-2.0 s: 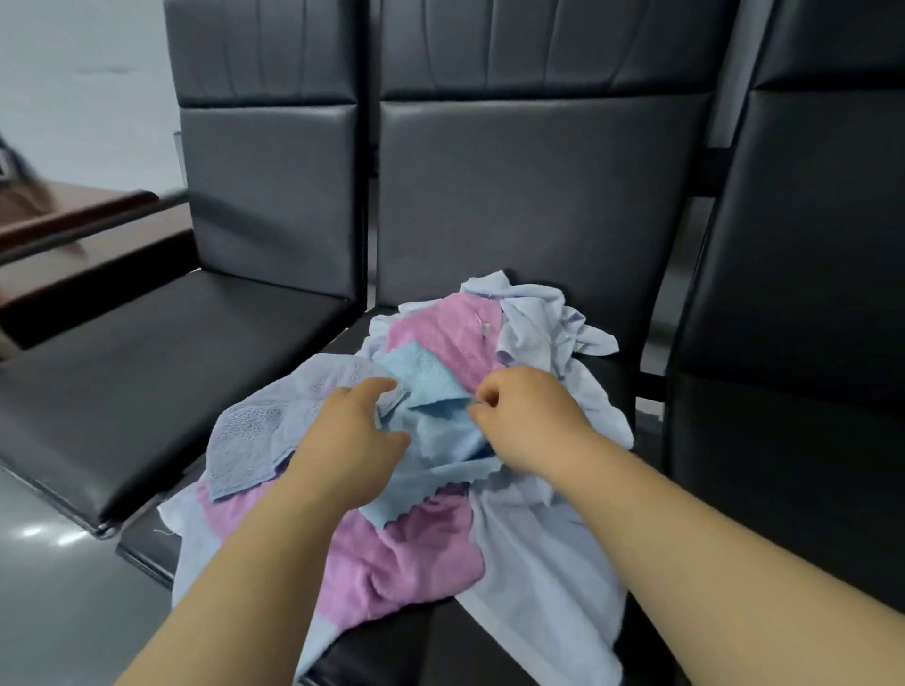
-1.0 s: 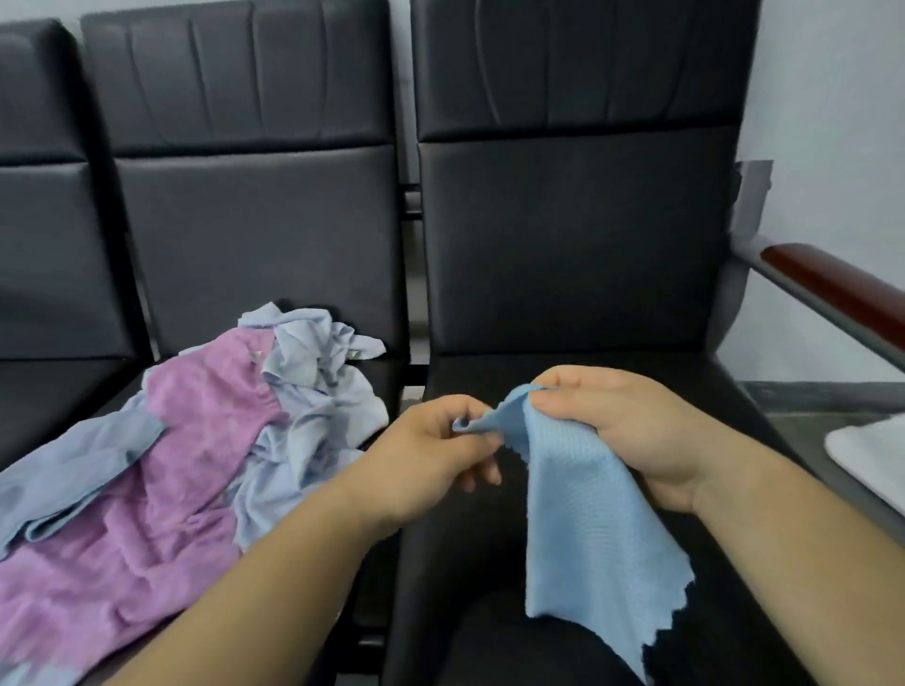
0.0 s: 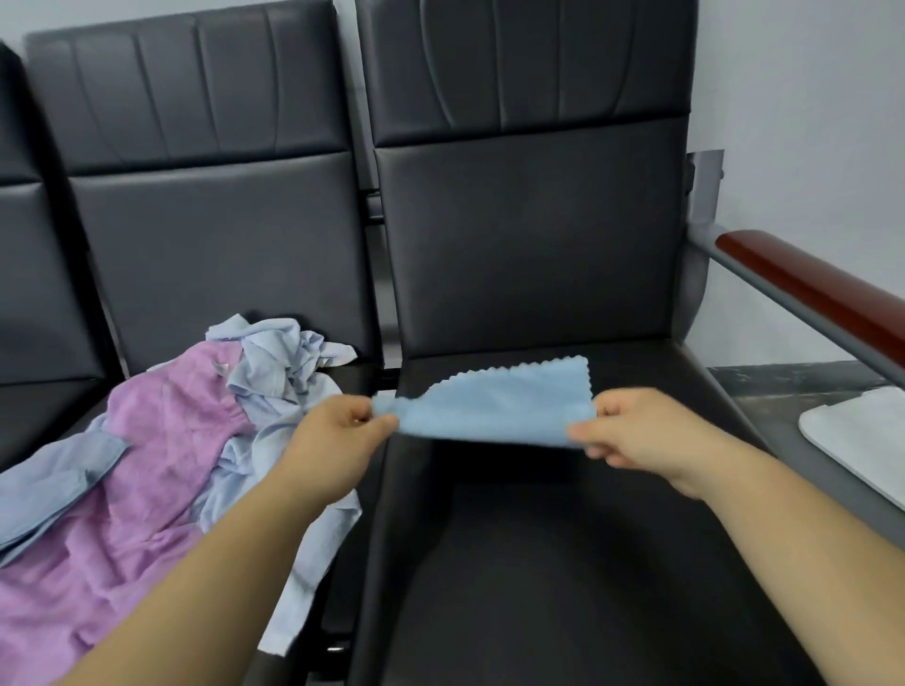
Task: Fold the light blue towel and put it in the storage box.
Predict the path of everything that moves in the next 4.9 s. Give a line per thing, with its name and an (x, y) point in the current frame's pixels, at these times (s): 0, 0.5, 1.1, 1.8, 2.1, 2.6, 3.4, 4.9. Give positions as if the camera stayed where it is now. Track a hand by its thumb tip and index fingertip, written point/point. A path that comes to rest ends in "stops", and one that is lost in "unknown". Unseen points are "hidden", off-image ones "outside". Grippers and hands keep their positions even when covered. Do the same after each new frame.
light blue cloth with zigzag edges: (498, 406) (504, 500) (510, 482) (514, 485) (510, 486) (513, 485) (520, 504) (492, 512)
left hand: (393, 418)/(392, 439) (403, 482)/(403, 486) (415, 448)/(397, 465) (430, 474)/(421, 451) (425, 490)/(435, 429) (459, 490)/(465, 458) (496, 554)/(520, 520) (429, 493)/(430, 499)
right hand: (568, 435)/(586, 442) (586, 505)/(604, 495) (589, 473)/(611, 453) (588, 464)/(598, 451) (580, 474)/(589, 419) (562, 484)/(547, 452) (575, 537)/(556, 543) (512, 478)/(525, 480)

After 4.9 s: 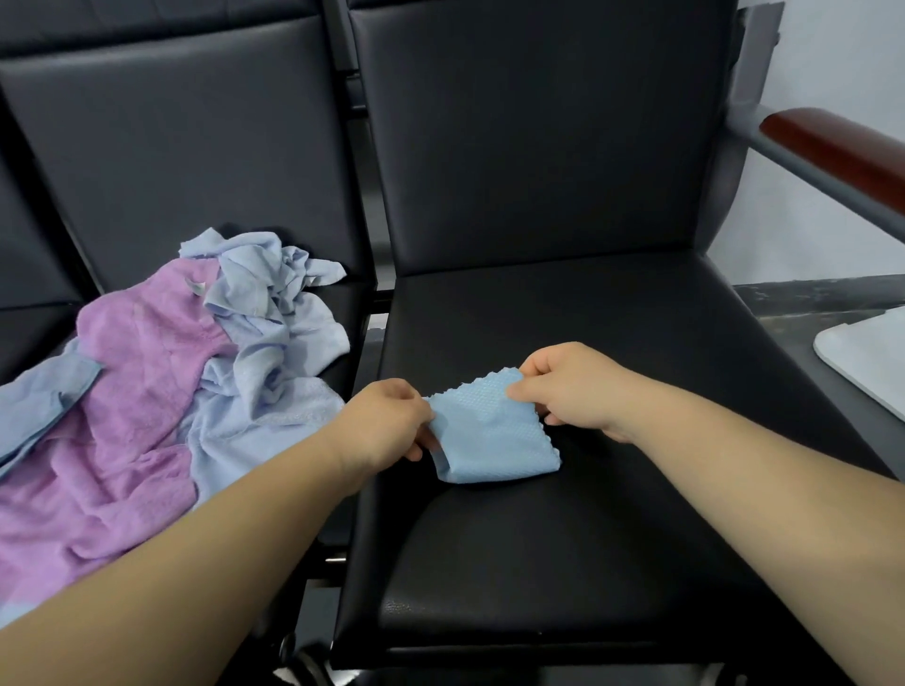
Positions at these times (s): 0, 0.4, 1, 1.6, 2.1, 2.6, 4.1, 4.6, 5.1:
light blue cloth with zigzag edges: (491, 429) (493, 433) (485, 438) (483, 439) (523, 410) (816, 320) hidden hidden hidden
left hand: (424, 411)/(424, 416) (447, 406)/(429, 393) (448, 462)/(449, 446) (418, 441)/(402, 446) (487, 396)/(475, 417) (722, 318)/(730, 301) outside (286, 388)/(278, 332) (51, 428)/(23, 370)
right hand: (513, 395)/(527, 397) (509, 394)/(509, 398) (513, 394)/(515, 400) (520, 427)/(541, 410) (520, 387)/(533, 379) (898, 304)/(861, 299) outside (365, 351)/(364, 312) (106, 384)/(97, 364)

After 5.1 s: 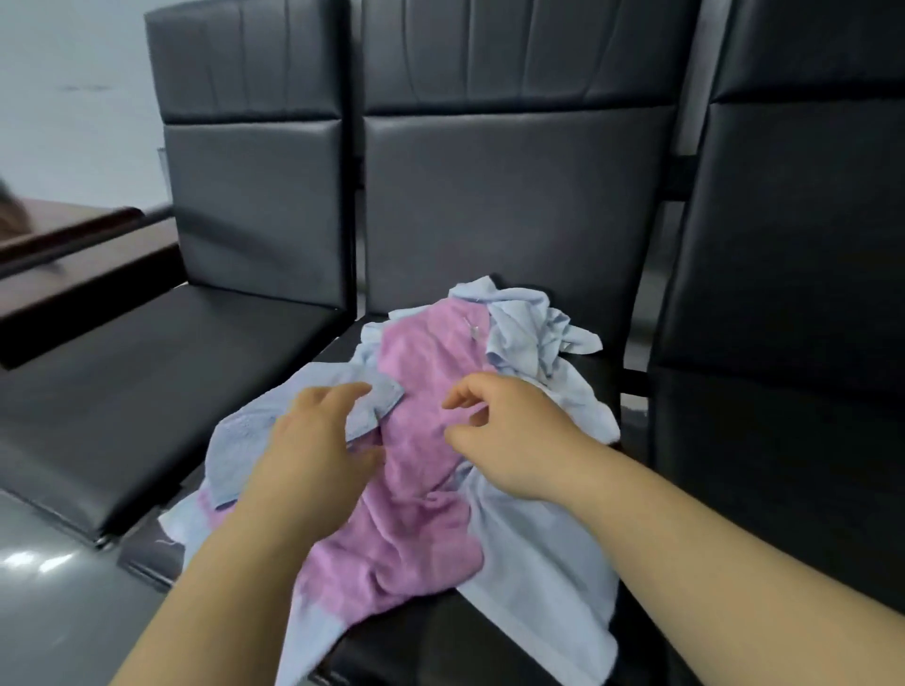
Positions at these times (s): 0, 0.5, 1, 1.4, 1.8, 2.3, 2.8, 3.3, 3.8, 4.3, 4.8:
lavender-blue terry towel: (276, 424) (327, 406) (660, 533) outside (860, 590) (833, 583) (848, 544) (895, 581) (877, 571) (888, 619) (841, 592)
left hand: (379, 449)/(367, 387) (392, 407)/(377, 437) (694, 431)/(697, 464) (841, 465)/(871, 507) (755, 426)/(757, 434) (903, 675)/(841, 614) (835, 615)/(785, 549) outside/(833, 583) (741, 619)/(768, 612) (781, 590)/(753, 580) (682, 487)/(688, 508)
right hand: (449, 429)/(439, 404) (466, 448)/(453, 408) (741, 525)/(747, 514) outside outside outside outside outside outside outside outside

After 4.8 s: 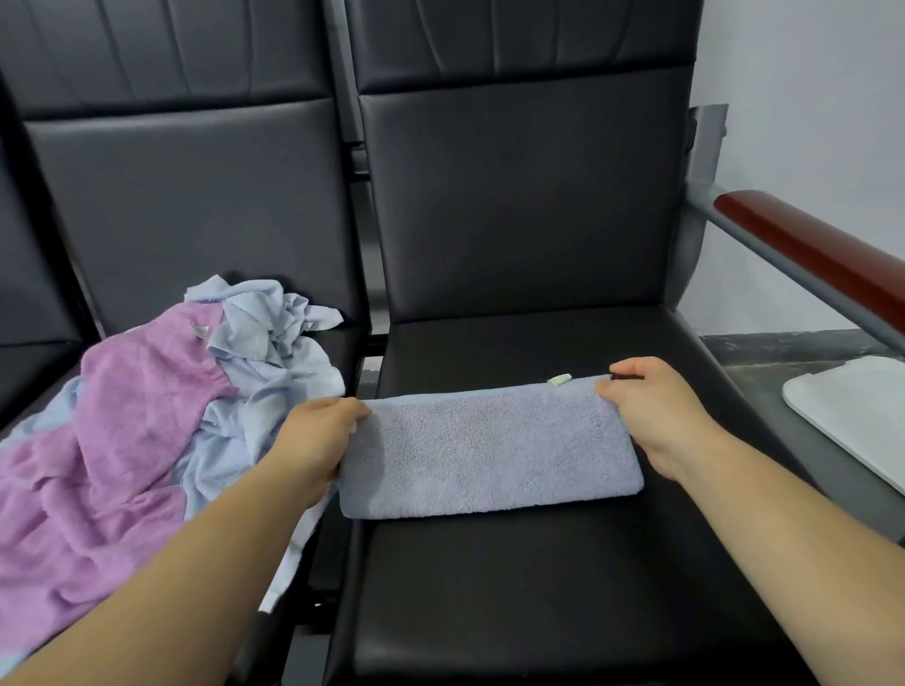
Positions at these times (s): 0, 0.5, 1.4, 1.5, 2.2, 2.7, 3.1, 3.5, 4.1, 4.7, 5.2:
lavender-blue terry towel: (488, 453) (486, 443) (500, 438) (497, 437) (502, 437) (495, 416) (515, 495) (516, 499) (519, 492) (695, 404) outside
left hand: (363, 413)/(353, 427) (374, 387)/(367, 417) (444, 425)/(434, 405) (469, 440)/(465, 424) (473, 493)/(500, 458) (461, 444)/(462, 456) (440, 455)/(439, 463) (446, 476)/(444, 451) (456, 465)/(434, 472) (613, 386)/(608, 383) outside
right hand: (600, 380)/(608, 363) (596, 382)/(600, 383) (565, 403)/(560, 385) (561, 416)/(551, 405) (534, 491)/(536, 488) (543, 505)/(566, 489) (536, 439)/(532, 442) (544, 464)/(547, 461) (550, 456)/(584, 460) (747, 371)/(746, 365) outside

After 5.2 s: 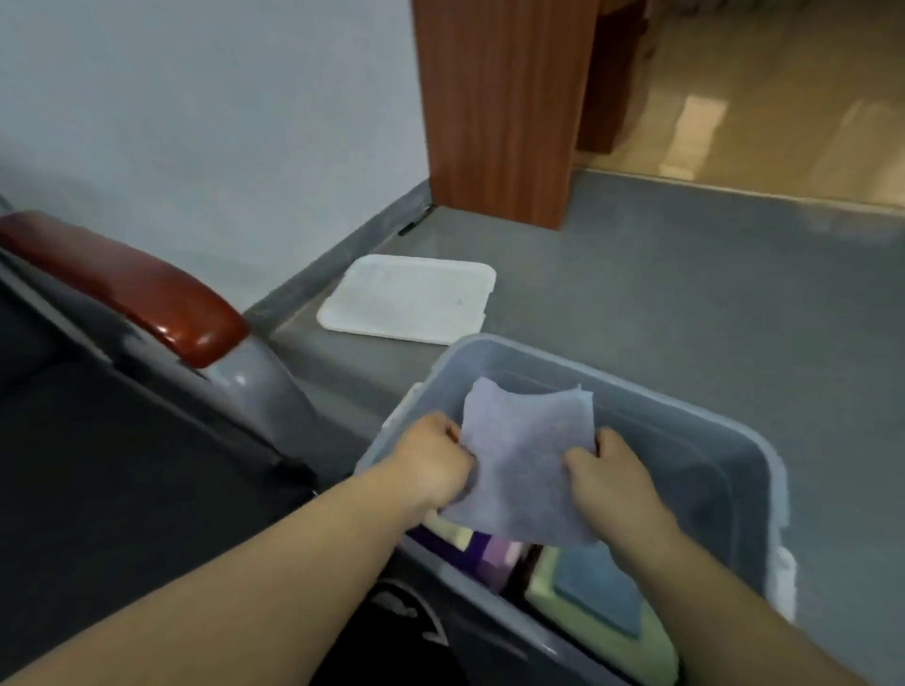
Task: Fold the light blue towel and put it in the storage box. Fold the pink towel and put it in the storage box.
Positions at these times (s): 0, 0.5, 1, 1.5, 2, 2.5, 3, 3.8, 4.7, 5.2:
lavender-blue terry towel: (523, 461) (625, 594) hidden hidden hidden hidden hidden hidden hidden hidden
left hand: (458, 456)/(456, 456) (558, 539)/(556, 519) (296, 465)/(290, 403) outside unknown
right hand: (572, 457)/(566, 457) (653, 586)/(685, 586) (355, 446)/(365, 399) outside unknown

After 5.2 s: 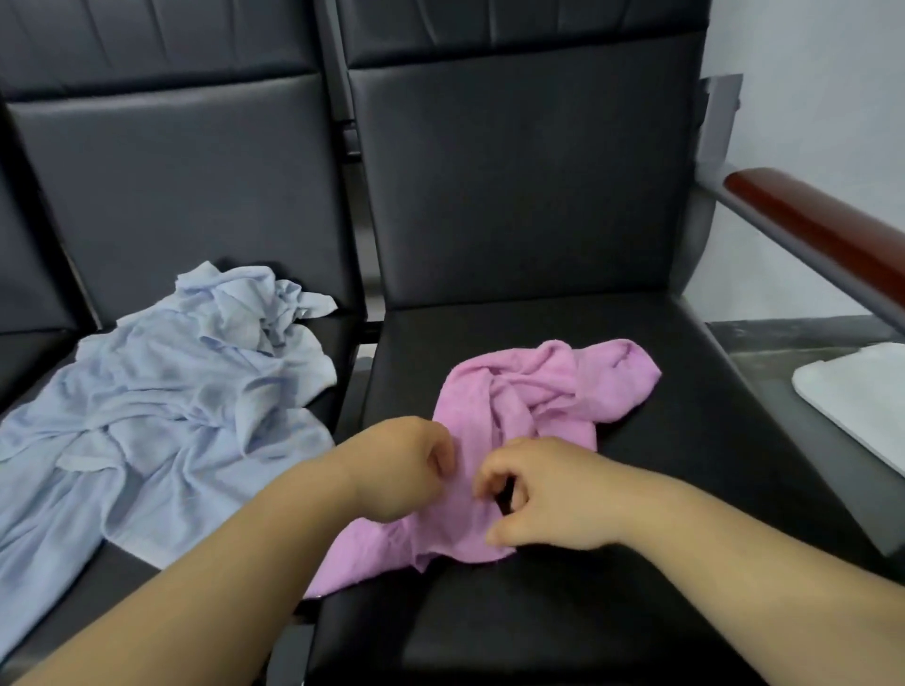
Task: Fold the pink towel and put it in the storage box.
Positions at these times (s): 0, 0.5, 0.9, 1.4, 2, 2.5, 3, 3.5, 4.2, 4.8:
pink towel: (495, 431) (505, 415) (458, 430) (488, 425) (482, 416) (468, 412) (466, 407) (470, 406) (466, 404) (465, 395)
left hand: (431, 478)/(454, 476) (469, 446)/(447, 452) (413, 384)/(413, 409) (453, 406)/(440, 411) (444, 431)/(429, 422) (430, 431)/(421, 425) (421, 399)/(422, 403) (407, 425)/(412, 416) (400, 356)/(413, 331) (418, 360)/(425, 326)
right hand: (490, 533)/(474, 504) (491, 389)/(503, 399) (471, 425)/(496, 427) (532, 386)/(514, 416) (520, 358)/(498, 367) (526, 361)/(496, 352) (506, 367)/(491, 353) (516, 366)/(503, 358) (514, 437)/(498, 396) (540, 391)/(546, 399)

